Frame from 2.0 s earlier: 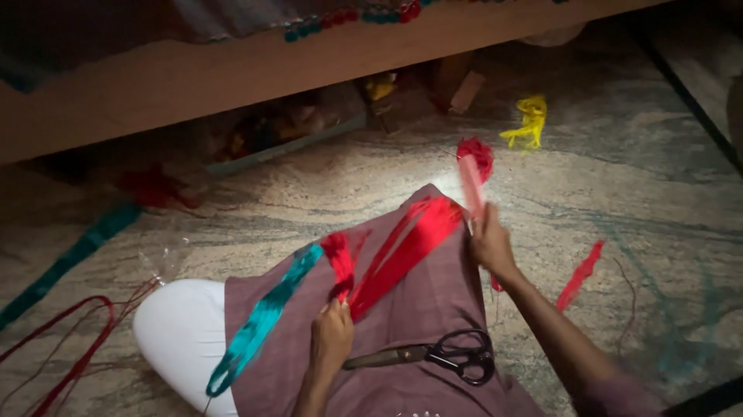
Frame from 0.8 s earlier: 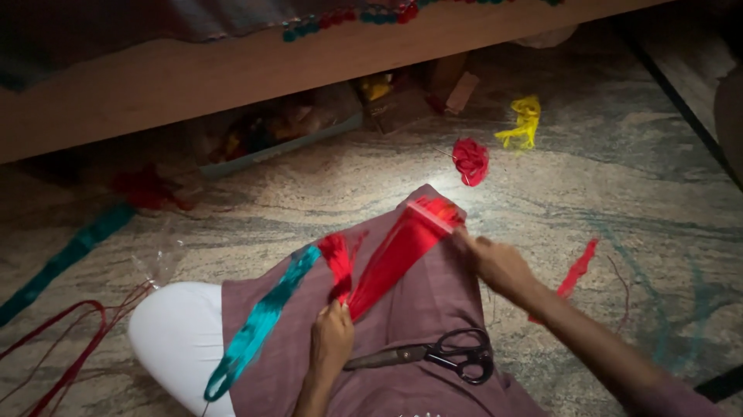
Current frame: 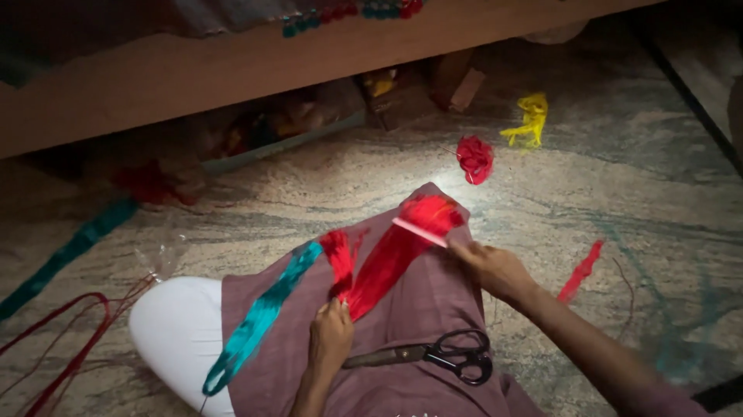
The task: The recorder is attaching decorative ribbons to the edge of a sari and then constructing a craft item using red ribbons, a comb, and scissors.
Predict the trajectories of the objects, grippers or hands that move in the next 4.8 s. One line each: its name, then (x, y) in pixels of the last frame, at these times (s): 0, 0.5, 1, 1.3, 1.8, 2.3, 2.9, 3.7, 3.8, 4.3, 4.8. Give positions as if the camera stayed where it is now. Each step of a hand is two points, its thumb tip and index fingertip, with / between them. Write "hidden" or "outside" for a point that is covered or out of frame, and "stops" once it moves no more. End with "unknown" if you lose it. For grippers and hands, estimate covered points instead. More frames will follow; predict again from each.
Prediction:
pink comb: (431, 237) (392, 278) (496, 193) (479, 210) (433, 296) (355, 312) stops
thick red silk thread bundle: (389, 259) (395, 253) (395, 259) (394, 258) (387, 246) (391, 166) (404, 141) (396, 171) (374, 162) (316, 149) (325, 149)
left hand: (346, 303)/(343, 305) (345, 304)/(344, 305) (346, 302)/(344, 301) (343, 300)/(343, 298) (330, 194)/(342, 210) (368, 87)/(379, 120) (314, 189)/(351, 176) (358, 148)/(421, 164) (334, 100)/(405, 110) (350, 63)/(415, 54) (342, 52)/(403, 51)
right hand: (475, 247)/(467, 231) (433, 279)/(407, 267) (513, 230)/(511, 219) (502, 233)/(494, 220) (467, 304)/(454, 292) (403, 192)/(384, 182) (407, 138)/(410, 165) (377, 144)/(382, 172) (378, 159)/(374, 185) (391, 135)/(381, 115) (373, 113)/(368, 106)

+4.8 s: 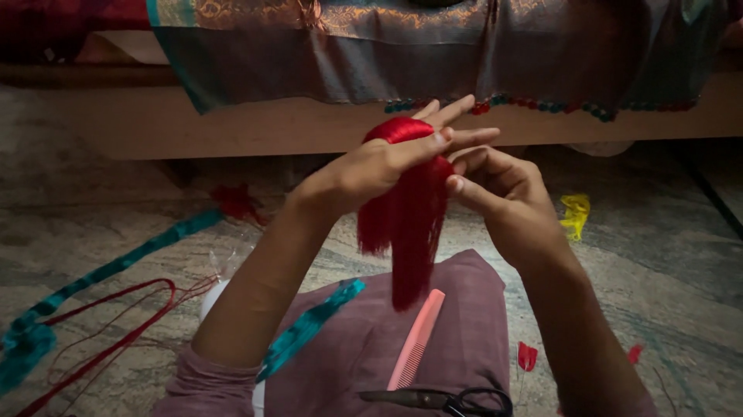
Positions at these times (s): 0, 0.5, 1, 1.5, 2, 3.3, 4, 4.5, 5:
thick red silk thread bundle: (409, 203) (406, 204) (404, 204) (409, 204) (410, 207) (406, 206) (402, 202) (394, 185) (375, 192)
left hand: (445, 140)/(486, 140) (442, 130)/(468, 105) (433, 128)/(460, 115) (433, 126)/(458, 107) (438, 130)/(459, 107) (436, 132)/(463, 124) (420, 129)/(449, 125) (430, 135)/(468, 161) (439, 162)/(459, 161)
right hand: (452, 182)/(448, 175) (445, 189)/(440, 184) (435, 185)/(430, 172) (456, 194)/(444, 194) (445, 193)/(442, 186) (444, 192)/(440, 187) (450, 202)/(438, 201) (500, 363)/(445, 342) (490, 324)/(486, 320)

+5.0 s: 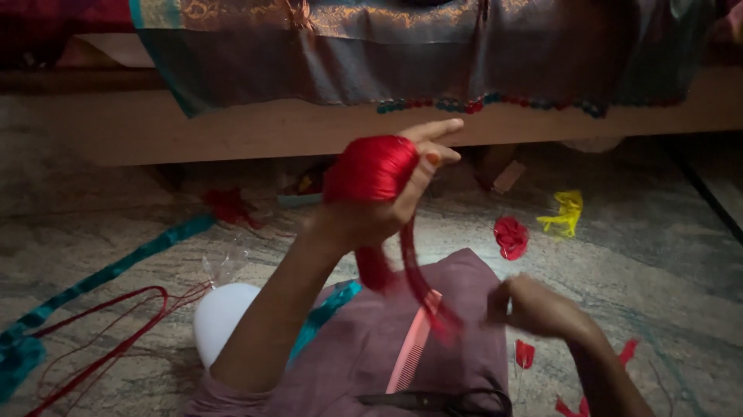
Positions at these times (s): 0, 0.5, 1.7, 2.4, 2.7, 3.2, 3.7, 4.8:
thick red silk thread bundle: (371, 191) (349, 195) (395, 192) (393, 196) (396, 201) (390, 205) (388, 195) (369, 190)
left hand: (435, 160)/(454, 158) (376, 140)/(392, 135) (426, 131)/(450, 118) (435, 136)/(465, 124) (435, 135)/(466, 140) (432, 139)/(458, 130) (421, 135)/(448, 130) (408, 136)/(444, 161)
right hand: (489, 320)/(484, 316) (433, 230)/(421, 236) (432, 197)/(420, 164) (436, 187)/(425, 159) (453, 182)/(438, 161) (436, 189)/(430, 152) (429, 185)/(416, 153) (452, 319)/(440, 314)

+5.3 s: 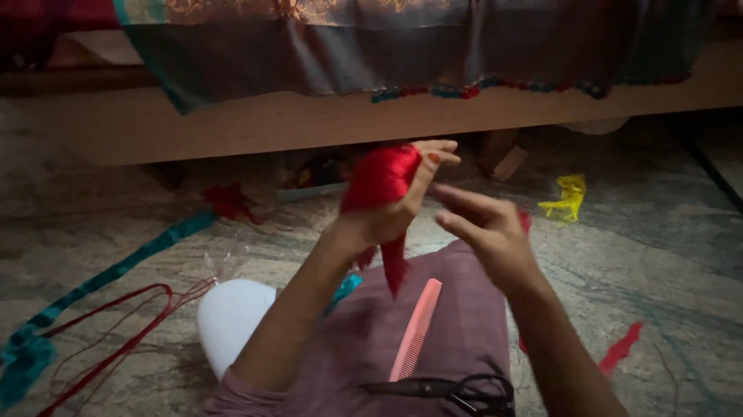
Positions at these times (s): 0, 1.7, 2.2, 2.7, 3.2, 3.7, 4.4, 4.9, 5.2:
thick red silk thread bundle: (381, 195) (371, 247) (332, 292) (317, 278) (353, 252) (366, 192) (374, 186) (377, 169) (375, 174)
thin red thread strand: hidden (469, 226) (552, 258) (594, 274) (618, 283) (606, 271) stops
left hand: (435, 154)/(453, 157) (402, 216)/(428, 234) (274, 239)/(305, 238) (243, 216)/(242, 189) (350, 211)/(381, 248) (417, 147)/(441, 153) (415, 105)/(449, 124) (418, 103)/(448, 126) (412, 98)/(443, 121)
right hand: (440, 222)/(438, 204) (484, 237)/(473, 240) unknown

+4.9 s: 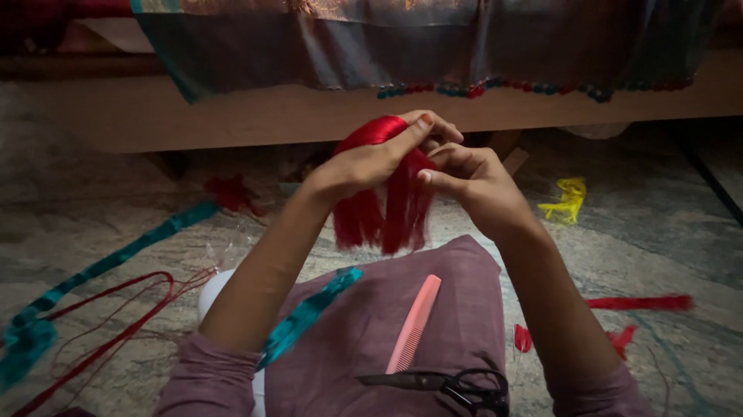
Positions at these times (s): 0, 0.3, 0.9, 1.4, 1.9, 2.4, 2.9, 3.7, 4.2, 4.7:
thick red silk thread bundle: (383, 180) (382, 185) (377, 185) (372, 185) (364, 184) (351, 184) (340, 192) (335, 197) (318, 195) (379, 224)
left hand: (427, 116)/(456, 139) (421, 111)/(451, 133) (411, 115)/(437, 135) (398, 114)/(426, 134) (384, 114)/(413, 137) (384, 114)/(415, 138) (408, 145)/(422, 149) (357, 136)/(369, 136) (324, 130)/(344, 137) (402, 174)/(407, 171)
right hand: (424, 177)/(419, 173) (420, 173)/(408, 159) (417, 172)/(406, 163) (414, 177)/(408, 174) (408, 179)/(399, 180) (412, 209)/(402, 214) (471, 346)/(443, 324) (433, 244)/(423, 249) (482, 283)/(476, 287) (420, 236)/(407, 221)

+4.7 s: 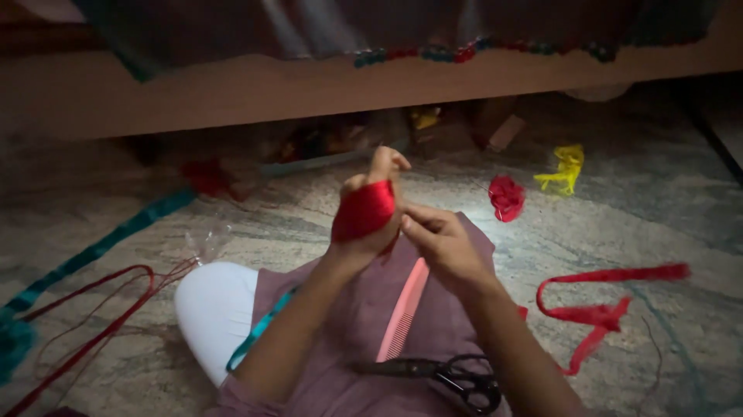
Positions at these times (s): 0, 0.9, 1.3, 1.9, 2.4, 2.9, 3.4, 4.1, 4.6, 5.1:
thick red silk thread bundle: (365, 211) (365, 312) (279, 256) (354, 246) (357, 167) (365, 152) (370, 153) (365, 157) (356, 158) (348, 152)
thin red thread strand: hidden (580, 194) (701, 199) (575, 234) (590, 222) stops
left hand: (386, 158)/(393, 154) (292, 259)/(365, 252) (205, 222)/(213, 198) (305, 181)/(350, 208) (413, 98)/(436, 123) (413, 75)/(447, 103) (416, 74)/(446, 100) (402, 76)/(427, 102) (388, 73)/(417, 96) (381, 67)/(410, 91)
right hand: (408, 222)/(394, 207) (639, 173)/(637, 177) (706, 182)/(701, 192) (511, 259)/(515, 260) (453, 156)/(452, 150) (402, 162)/(408, 154) (407, 158)/(408, 151) (398, 143)/(395, 136) (401, 145)/(389, 144) (394, 151)/(390, 148)

